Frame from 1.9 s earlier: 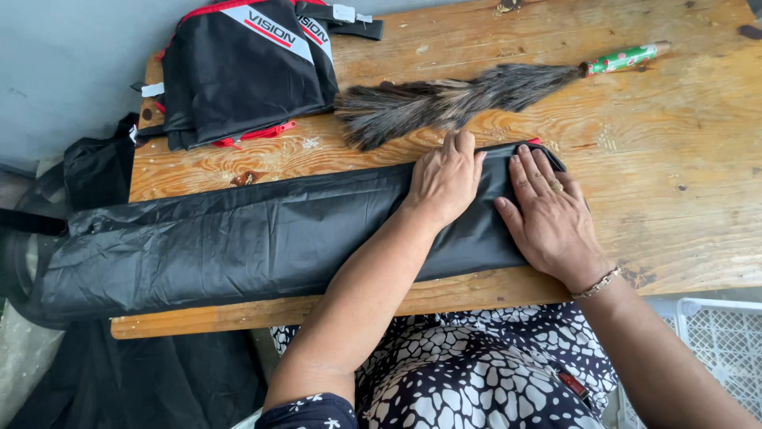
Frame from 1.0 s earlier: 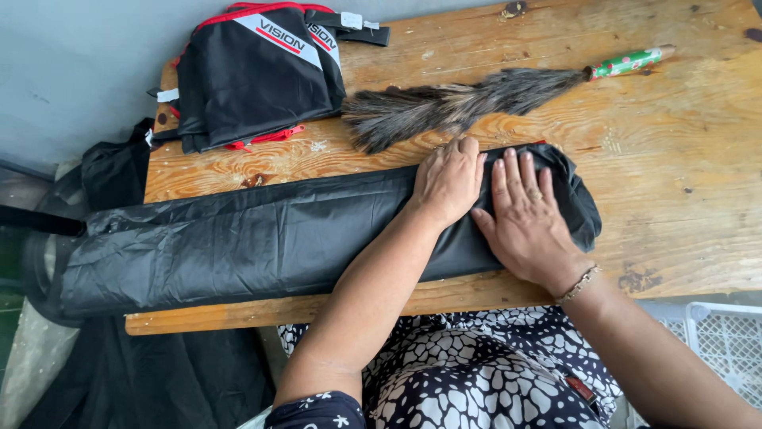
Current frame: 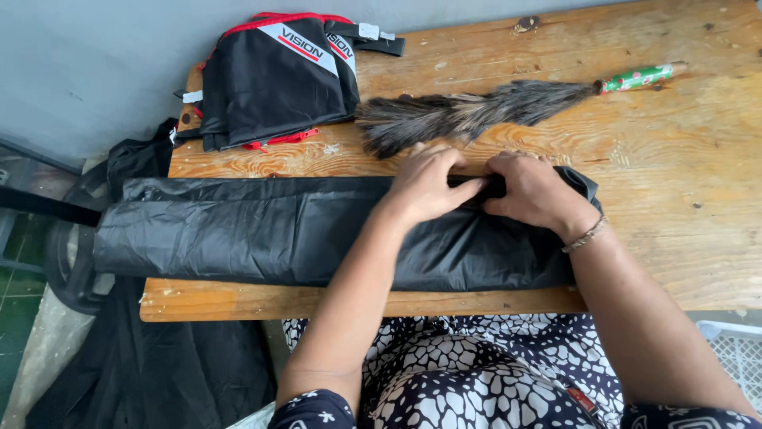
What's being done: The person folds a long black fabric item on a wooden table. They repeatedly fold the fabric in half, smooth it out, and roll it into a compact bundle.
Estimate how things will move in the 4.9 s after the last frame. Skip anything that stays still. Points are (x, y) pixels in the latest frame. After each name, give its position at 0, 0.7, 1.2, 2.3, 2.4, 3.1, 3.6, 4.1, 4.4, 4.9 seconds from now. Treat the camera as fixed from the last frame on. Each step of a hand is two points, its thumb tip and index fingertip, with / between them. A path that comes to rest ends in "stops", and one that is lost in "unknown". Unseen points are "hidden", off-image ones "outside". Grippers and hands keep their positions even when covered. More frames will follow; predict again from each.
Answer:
long black fabric with red trim: (345, 231) (366, 215) (396, 217) (383, 217) (383, 217) (383, 220) (387, 217) (387, 218) (388, 222) (444, 207)
left hand: (482, 187)/(464, 170) (446, 224)/(455, 226) (461, 179)/(461, 147) (456, 202)/(451, 160) (456, 203)/(451, 161) (457, 205)/(451, 162) (455, 205)/(451, 162) (457, 205)/(454, 163) (453, 202)/(451, 162) (444, 202)/(430, 161)
right hand: (485, 207)/(488, 185) (575, 224)/(562, 222) (467, 226)/(467, 182) (568, 181)/(618, 146) (555, 179)/(612, 139) (558, 180)/(603, 146) (465, 211)/(490, 160) (486, 205)/(521, 147) (454, 221)/(466, 174) (571, 218)/(582, 165)

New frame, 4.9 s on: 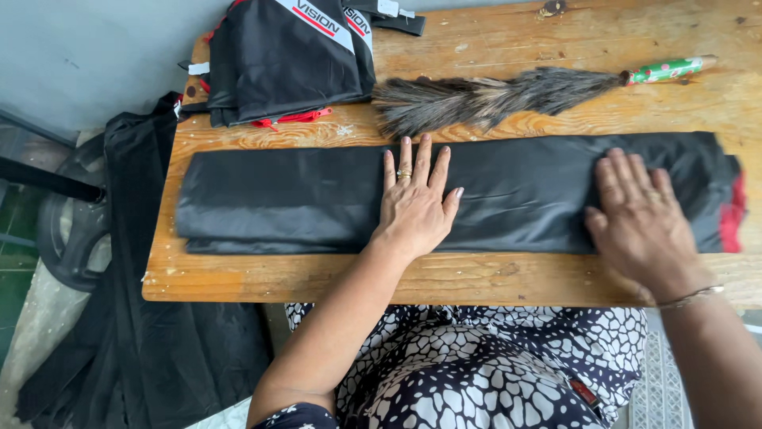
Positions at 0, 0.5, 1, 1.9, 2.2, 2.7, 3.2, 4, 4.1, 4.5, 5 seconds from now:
long black fabric with red trim: (458, 197) (497, 203) (547, 221) (541, 218) (536, 216) (491, 224) (456, 224) (427, 220) (403, 214) (394, 212) (391, 212)
left hand: (459, 191)/(446, 148) (469, 202)/(469, 160) (469, 197)/(458, 154) (457, 196)/(452, 154) (451, 196)/(444, 156) (548, 219)/(522, 167) (471, 213)/(462, 165) (477, 211)/(465, 166) (447, 208)/(438, 164) (487, 198)/(475, 156) (490, 200)/(477, 157)
right hand: (588, 213)/(603, 159) (475, 209)/(491, 159) (515, 211)/(545, 157) (448, 233)/(471, 179) (568, 218)/(602, 164) (489, 219)/(519, 169) (570, 209)/(604, 164) (599, 199)/(643, 159) (565, 209)/(602, 164) (487, 224)/(497, 175) (556, 205)/(599, 149)

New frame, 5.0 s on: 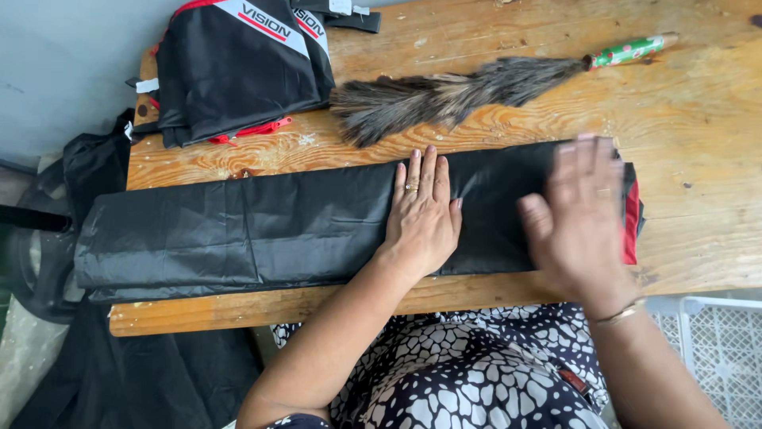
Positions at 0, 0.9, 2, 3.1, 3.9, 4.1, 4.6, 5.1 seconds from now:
long black fabric with red trim: (360, 224) (362, 224) (358, 226) (383, 221) (362, 210) (332, 220) (321, 227) (316, 228)
left hand: (460, 202)/(443, 158) (455, 203)/(443, 158) (460, 205)/(446, 166) (461, 197)/(462, 196) (459, 240)/(463, 169) (487, 254)/(507, 172) (497, 262)/(504, 175) (464, 185)/(448, 148)
right hand: (525, 204)/(563, 144) (439, 242)/(449, 178) (514, 207)/(538, 158) (461, 247)/(464, 234) (504, 202)/(510, 197) (491, 216)/(488, 201) (588, 175)/(586, 144) (460, 211)/(475, 158)

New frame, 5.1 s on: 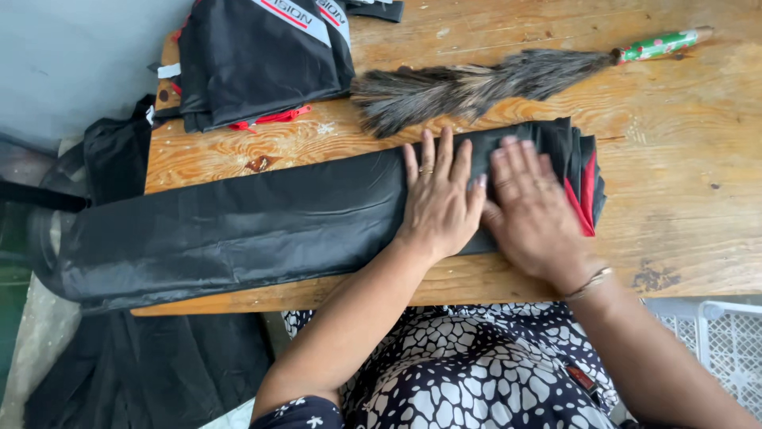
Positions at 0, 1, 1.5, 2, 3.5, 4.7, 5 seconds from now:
long black fabric with red trim: (333, 218) (328, 219) (329, 219) (330, 221) (363, 213) (372, 221) (372, 219)
left hand: (484, 177)/(469, 140) (488, 191)/(469, 142) (488, 190)/(468, 143) (488, 189)/(467, 142) (546, 195)/(535, 148) (488, 159)/(431, 119) (454, 175)/(451, 125)
right hand: (479, 204)/(495, 151) (535, 175)/(573, 120) (550, 176)/(613, 137) (540, 190)/(562, 206) (500, 202)/(511, 183) (543, 252)/(514, 212) (561, 201)/(558, 157)

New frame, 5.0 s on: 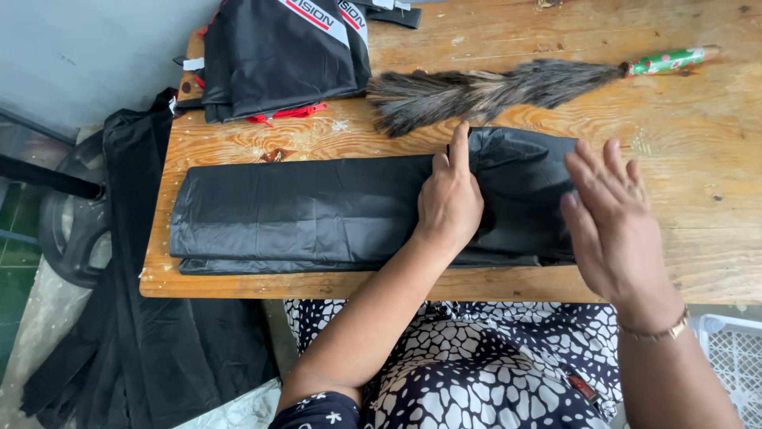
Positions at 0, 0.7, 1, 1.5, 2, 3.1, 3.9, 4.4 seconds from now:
left hand: (464, 174)/(464, 125) (491, 141)/(460, 124) (473, 138)/(452, 147) (459, 154)/(451, 143) (458, 160)/(457, 149) (541, 195)/(523, 153) (519, 196)/(497, 145) (507, 197)/(485, 145)
right hand: (568, 201)/(568, 158) (484, 199)/(495, 147) (479, 205)/(493, 151) (466, 209)/(469, 156) (501, 196)/(542, 149) (476, 239)/(480, 190) (530, 185)/(593, 142) (539, 221)/(579, 231)

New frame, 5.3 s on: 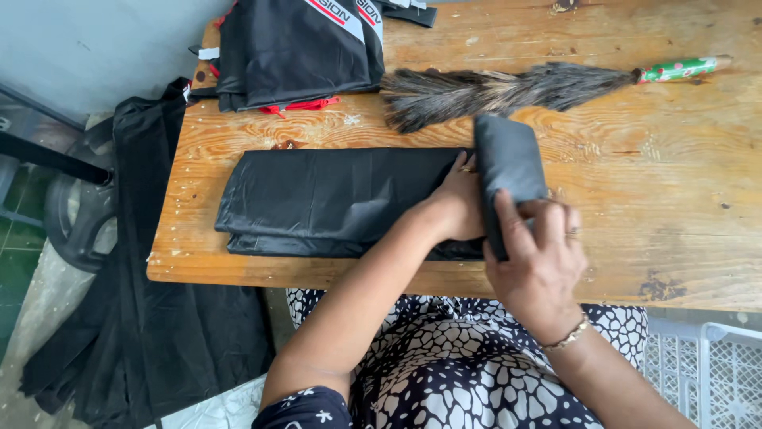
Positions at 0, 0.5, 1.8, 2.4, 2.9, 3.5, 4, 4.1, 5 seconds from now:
long black fabric with red trim: (383, 200) (375, 199) (375, 196) (398, 197) (483, 196) (474, 201) (473, 206) (473, 206) (507, 186)
left hand: (506, 222)/(502, 178) (448, 124)/(451, 123) (458, 181)/(447, 155) (485, 215)/(450, 176) (528, 259)/(525, 197) (539, 259)/(532, 231) (472, 254)/(502, 225) (474, 234)/(491, 215) (464, 212)/(462, 221)
right hand: (492, 237)/(499, 195) (454, 256)/(455, 198) (459, 218)/(471, 162) (512, 199)/(540, 149) (563, 276)/(660, 171) (552, 249)/(567, 182) (550, 253)/(546, 189) (557, 244)/(546, 191) (633, 183)/outside

